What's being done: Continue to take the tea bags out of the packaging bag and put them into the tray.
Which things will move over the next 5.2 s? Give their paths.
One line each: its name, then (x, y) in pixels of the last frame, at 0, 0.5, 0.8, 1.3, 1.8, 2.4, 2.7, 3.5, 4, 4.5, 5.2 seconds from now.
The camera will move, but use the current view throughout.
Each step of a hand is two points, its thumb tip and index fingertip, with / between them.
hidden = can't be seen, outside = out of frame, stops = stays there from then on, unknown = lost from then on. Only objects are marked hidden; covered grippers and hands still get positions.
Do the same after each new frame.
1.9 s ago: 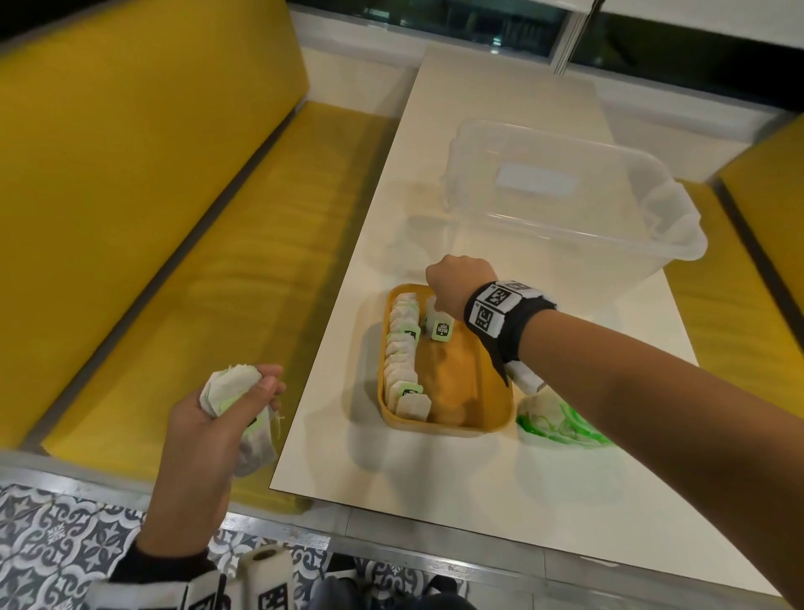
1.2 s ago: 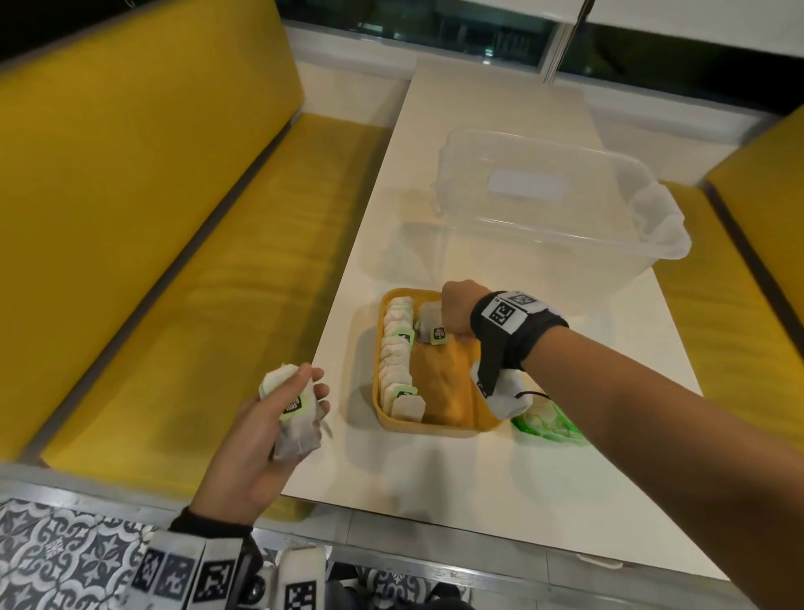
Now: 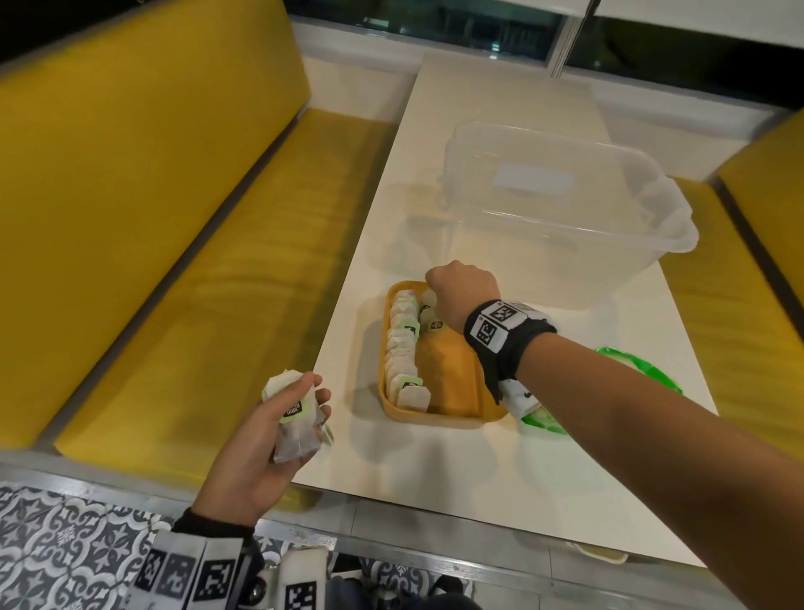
left hand: (315, 375)/(324, 374) (312, 376)/(322, 373) (317, 381)/(320, 371) (313, 375)/(322, 373) (315, 378)/(321, 376) (303, 381)/(310, 377) (304, 383)/(313, 379) (305, 382)/(314, 382) (302, 385)/(313, 386) (305, 383)/(315, 384) (307, 382)/(320, 382)
right hand: (438, 299)/(440, 291) (450, 293)/(445, 291) (455, 287)/(452, 286) (459, 294)/(451, 290) (453, 303)/(460, 306) (444, 314)/(456, 316) (449, 308)/(456, 311) (457, 299)/(464, 309) (459, 325)/(460, 322) (430, 328)/(435, 334) (443, 327)/(439, 323)

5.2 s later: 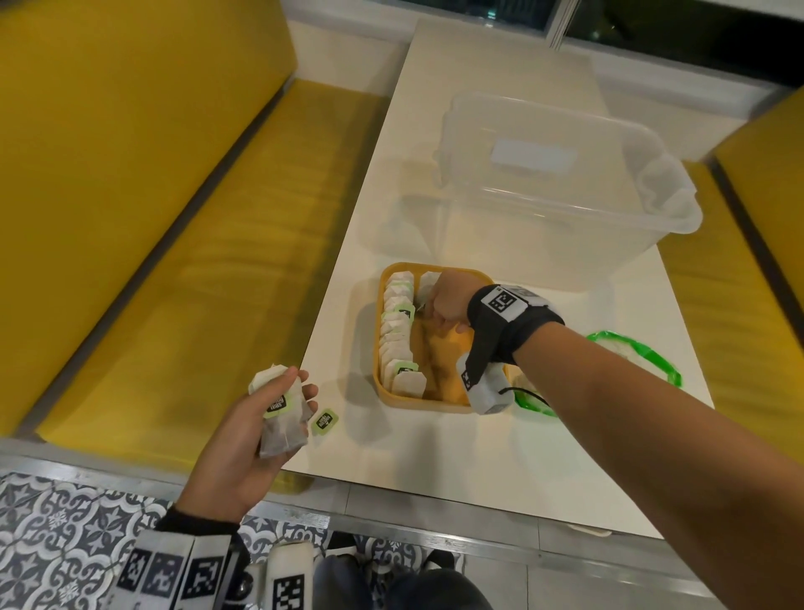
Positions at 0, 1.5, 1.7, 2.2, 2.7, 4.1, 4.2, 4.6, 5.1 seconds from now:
bunch of white tea bags: (279, 410) (432, 311) (431, 309) (432, 308) (438, 312) (322, 321) (324, 320) (334, 321) (374, 316)
white tea bag with green tag: hidden (537, 327) (519, 323) (502, 314) (514, 324) (438, 305) (438, 304) (436, 306) (464, 317)
left hand: (298, 369)/(312, 369) (447, 320)/(449, 296) (445, 310)/(448, 294) (456, 323)/(456, 303) (462, 314)/(461, 300) (337, 304)/(355, 297) (341, 303)/(358, 297) (351, 306)/(367, 301) (382, 316)/(397, 300)
right hand: (438, 310)/(434, 306) (491, 314)/(494, 315) (471, 317)/(482, 315) (471, 298)/(464, 268) (480, 297)/(472, 291) (446, 282)/(443, 277) (446, 281)/(443, 276) (440, 285)/(440, 278) (455, 261)/(452, 267)

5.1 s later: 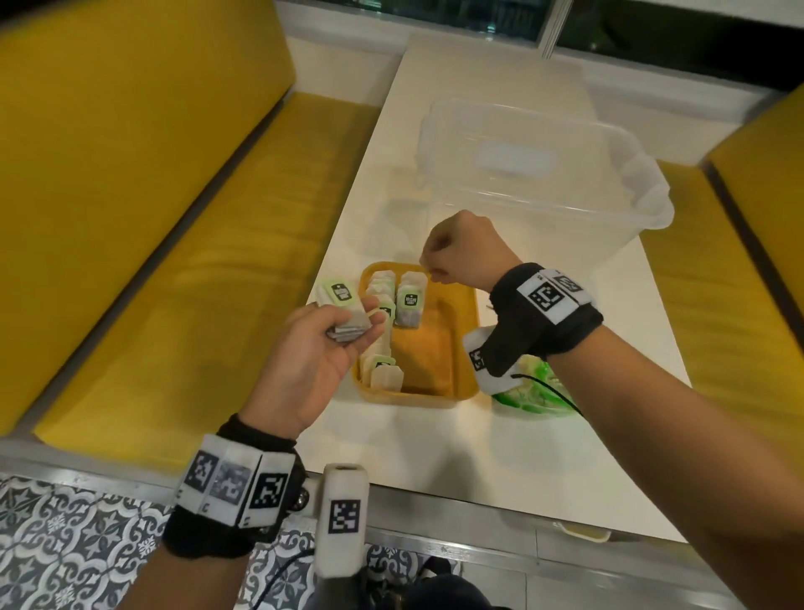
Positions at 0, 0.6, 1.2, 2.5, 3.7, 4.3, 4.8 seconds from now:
bunch of white tea bags: (344, 308) (408, 322) (418, 329) (324, 330) (272, 317) hidden hidden
white tea bag with green tag: hidden (445, 319) (442, 336) (439, 300) (411, 317) (416, 323) (416, 323)
white tea bag: hidden hidden hidden hidden hidden (408, 278) (437, 252)
left hand: (352, 308)/(366, 293) (415, 320)/(430, 304) (428, 331)/(453, 321) (321, 314)/(345, 306) (270, 311)/(296, 296) (418, 299)/(426, 257) (461, 333)/(469, 303)
right hand: (430, 258)/(428, 264) (447, 307)/(435, 294) (448, 326)/(445, 313) (436, 288)/(431, 280) (419, 312)/(426, 297) (418, 268)/(405, 254) (452, 235)/(447, 229)

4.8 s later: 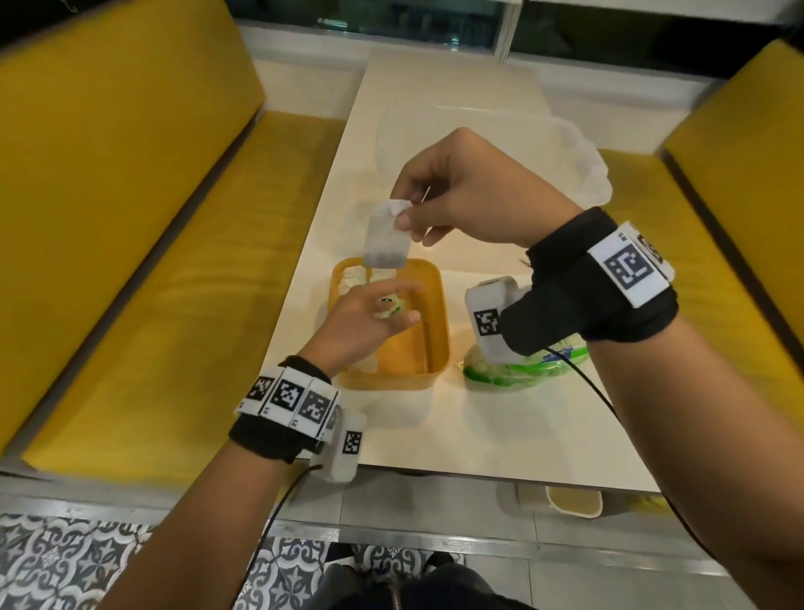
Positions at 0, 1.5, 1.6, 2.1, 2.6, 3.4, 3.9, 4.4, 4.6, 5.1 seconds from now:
white tea bag: (387, 234) (383, 303) (382, 301) (382, 309) (384, 319) (385, 323) (386, 325) (386, 330) (388, 323) (386, 320)
left hand: (423, 311)/(428, 283) (376, 300)/(387, 281) (382, 297)/(387, 284) (332, 294)/(335, 282) (274, 320)/(284, 308) (353, 356)/(354, 362) (345, 354)/(346, 361) (343, 349)/(345, 347) (342, 351)/(342, 342) (340, 352)/(323, 336)
right hand: (398, 217)/(395, 213) (395, 281)/(396, 280) (393, 281)/(394, 280) (393, 290)/(387, 292) (389, 296)/(389, 296) (371, 349)/(355, 343) (396, 321)/(399, 322) (389, 321)/(390, 306) (392, 296)/(389, 296) (406, 299)/(404, 299)

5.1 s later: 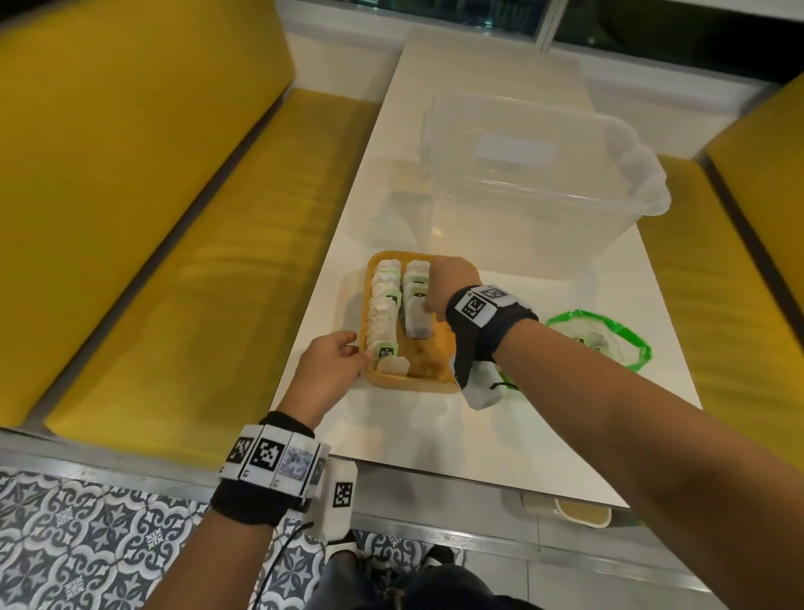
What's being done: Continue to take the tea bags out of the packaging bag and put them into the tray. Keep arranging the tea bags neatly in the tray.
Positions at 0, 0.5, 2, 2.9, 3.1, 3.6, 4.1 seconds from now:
green-rimmed packaging bag: (599, 343) (599, 343) (611, 378) (648, 365) stops
bunch of white tea bags: hidden hidden (565, 366) (622, 337) (611, 327) (524, 282) (522, 307)
left hand: (371, 349)/(353, 329) (354, 324)/(349, 302) (551, 368)/(562, 335) (624, 337)/(618, 296) (612, 335)/(618, 331) (547, 279)/(554, 284) (531, 296)/(546, 296)
right hand: (440, 297)/(439, 297) (458, 279)/(469, 282) (596, 376)/(575, 362) (624, 342)/(619, 328) (626, 331)/(634, 313) (593, 365)/(582, 345) (592, 354)/(594, 360)

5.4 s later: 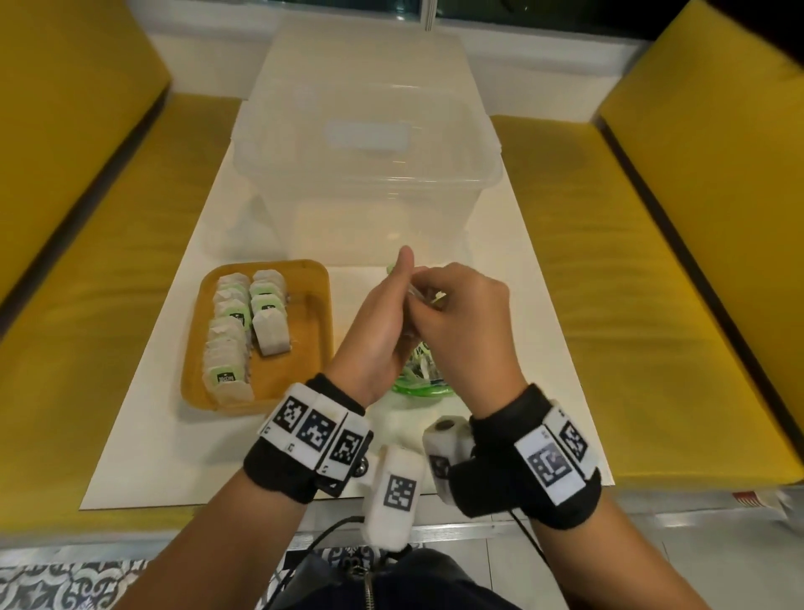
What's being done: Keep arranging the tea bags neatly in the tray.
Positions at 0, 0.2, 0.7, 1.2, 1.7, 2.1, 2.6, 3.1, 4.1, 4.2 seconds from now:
bunch of white tea bags: (411, 297) (398, 300) (389, 315) (315, 291) (336, 308) (345, 315) (339, 314) (345, 315) (341, 329) (336, 327)
white tea bag with green tag: (421, 294) (421, 291) (390, 305) hidden hidden hidden hidden hidden hidden hidden
white tea bag: hidden hidden hidden hidden hidden (398, 320) (427, 334) (446, 317) (354, 328) (349, 328)
left hand: (405, 251)/(448, 286) (407, 267)/(445, 284) (363, 257)/(418, 278) (327, 266)/(341, 256) (356, 292)/(371, 272) (363, 300)/(371, 283) (352, 297)/(357, 282) (360, 288)/(371, 284) (365, 299)/(369, 294) (358, 302)/(360, 295)
right hand: (408, 292)/(409, 303) (418, 284)/(411, 301) (400, 306)/(386, 298) (462, 335)/(430, 327) (393, 327)/(399, 339) (379, 323)/(395, 329) (440, 320)/(422, 312) (461, 303)/(445, 311) (476, 300)/(446, 293) (455, 315)/(429, 314)

